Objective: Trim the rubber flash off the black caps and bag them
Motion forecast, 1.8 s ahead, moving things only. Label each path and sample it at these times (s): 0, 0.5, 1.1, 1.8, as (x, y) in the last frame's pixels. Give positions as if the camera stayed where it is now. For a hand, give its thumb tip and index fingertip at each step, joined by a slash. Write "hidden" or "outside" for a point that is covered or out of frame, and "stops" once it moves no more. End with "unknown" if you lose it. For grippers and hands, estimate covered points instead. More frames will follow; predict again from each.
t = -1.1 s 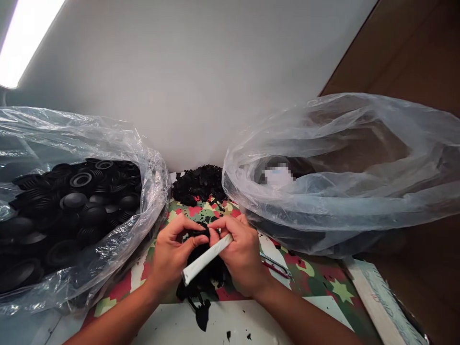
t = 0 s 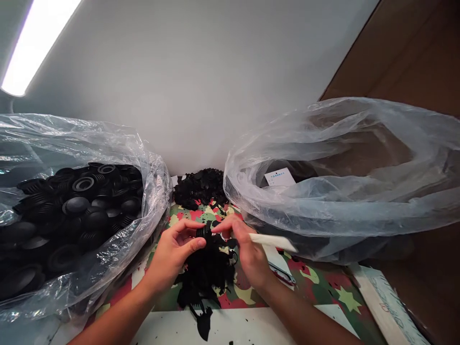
black rubber cap: (203, 233) (199, 234) (199, 235) (194, 225)
flat white trimming stick: (267, 241) (250, 277) (246, 284) (249, 235)
left hand: (208, 239)/(205, 229) (205, 238)/(198, 229) (208, 239)/(199, 235) (186, 219)/(191, 219)
right hand: (229, 221)/(214, 237) (212, 244)/(214, 250) (212, 243)/(208, 251) (226, 220)/(230, 230)

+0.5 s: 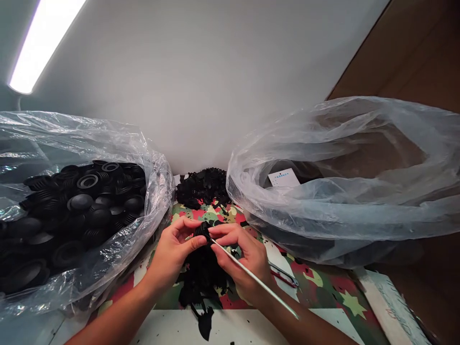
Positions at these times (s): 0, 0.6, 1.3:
black rubber cap: (202, 233) (202, 234) (197, 224)
flat white trimming stick: (253, 278) (249, 285) (252, 236)
left hand: (208, 237)/(201, 228) (211, 239)/(202, 234) (189, 218)/(194, 218)
right hand: (215, 244)/(216, 249) (215, 242)/(210, 251) (229, 220)/(232, 230)

